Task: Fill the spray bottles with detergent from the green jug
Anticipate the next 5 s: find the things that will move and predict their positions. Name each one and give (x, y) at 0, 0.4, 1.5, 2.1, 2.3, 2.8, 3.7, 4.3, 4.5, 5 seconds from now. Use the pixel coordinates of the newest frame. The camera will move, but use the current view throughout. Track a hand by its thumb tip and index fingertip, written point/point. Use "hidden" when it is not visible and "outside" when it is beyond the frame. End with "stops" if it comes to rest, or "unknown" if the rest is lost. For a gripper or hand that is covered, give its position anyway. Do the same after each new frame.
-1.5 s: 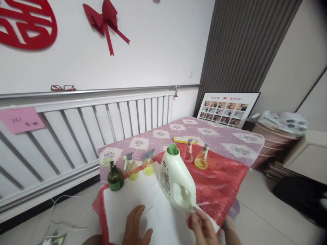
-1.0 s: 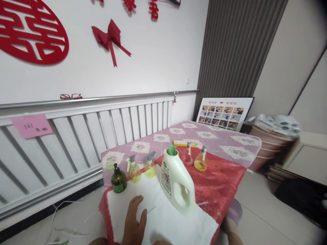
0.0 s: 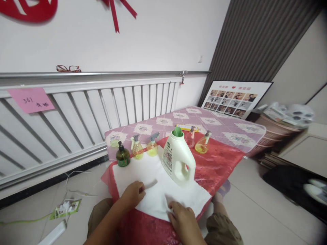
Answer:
yellow-green spray bottle: (152, 149) (152, 149) (153, 150) (155, 150) (153, 160) (151, 175) stops
grey trigger spray head: (154, 137) (154, 137) (154, 138) (156, 139) (154, 147) (152, 163) (151, 164) stops
white paper towel: (157, 187) (156, 180) (163, 182) stops
thin clear dip tube: (150, 184) (148, 164) (127, 179) stops
left hand: (142, 191)/(143, 191) (143, 165)/(143, 160) (156, 148)/(152, 140) (158, 152)/(154, 143) (156, 163)/(150, 151) (153, 181)/(148, 169) (150, 175)/(148, 167) stops
right hand: (173, 211)/(168, 206) (174, 186)/(170, 178) (209, 177)/(202, 181) (208, 171)/(204, 173) (185, 185)/(183, 181) (160, 186)/(159, 186) (149, 172)/(152, 164) (148, 170)/(152, 165) stops

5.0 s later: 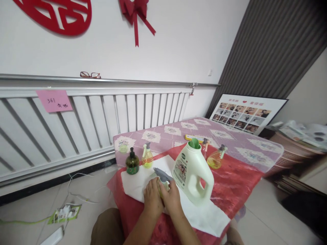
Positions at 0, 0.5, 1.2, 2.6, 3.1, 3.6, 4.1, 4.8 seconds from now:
pale green detergent jug: (193, 173) (193, 173) (193, 173) (193, 173) (193, 173) (192, 173) (204, 176) (224, 203)
yellow-green spray bottle: (161, 189) (161, 191) (162, 191) (161, 193) (162, 191) (165, 196) (166, 197) (159, 191)
grey trigger spray head: (162, 176) (162, 179) (163, 179) (142, 177) stops
left hand: (161, 188)/(158, 179) (162, 188)/(160, 180) (162, 191)/(158, 178) (162, 201)/(154, 183) (162, 203)/(154, 183) (165, 206)/(158, 186) (166, 206)/(157, 185) (161, 200)/(151, 183)
right hand: (160, 181)/(162, 178) (160, 181)/(161, 178) (162, 185)/(162, 179) (141, 174)/(142, 170) (166, 166)/(163, 162) (202, 181)/(204, 176) (217, 176)/(216, 174) (222, 189)/(220, 184)

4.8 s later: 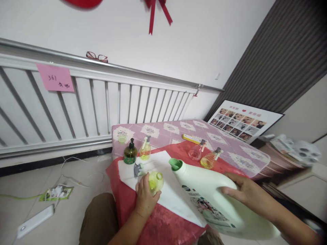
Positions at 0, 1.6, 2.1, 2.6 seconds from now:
right hand: (218, 186)/(215, 182) (207, 188)/(212, 185) stops

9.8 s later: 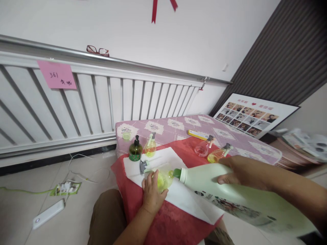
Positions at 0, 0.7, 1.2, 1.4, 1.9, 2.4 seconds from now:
pale green detergent jug: (236, 196) (236, 196) (236, 196) (236, 196) (234, 197) (229, 192)
right hand: (217, 178)/(223, 177) (218, 178)/(223, 177) (218, 178)/(222, 177) (218, 178)/(222, 176) (221, 179)/(223, 178) (221, 172)/(223, 174)

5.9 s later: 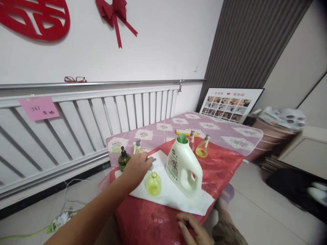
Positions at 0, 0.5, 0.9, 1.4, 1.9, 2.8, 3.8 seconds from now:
yellow-green spray bottle: (153, 184) (153, 184) (153, 184) (153, 184) (156, 184) (166, 190) (167, 189)
grey trigger spray head: (149, 161) (155, 170) (156, 171) (152, 170) (158, 168) (172, 170) (177, 173)
left hand: (147, 163)/(150, 160) (154, 172)/(157, 169) (154, 172)/(158, 168) (146, 188)/(143, 180) (159, 191)/(152, 174) (169, 197)/(161, 176) (165, 195)/(161, 177)

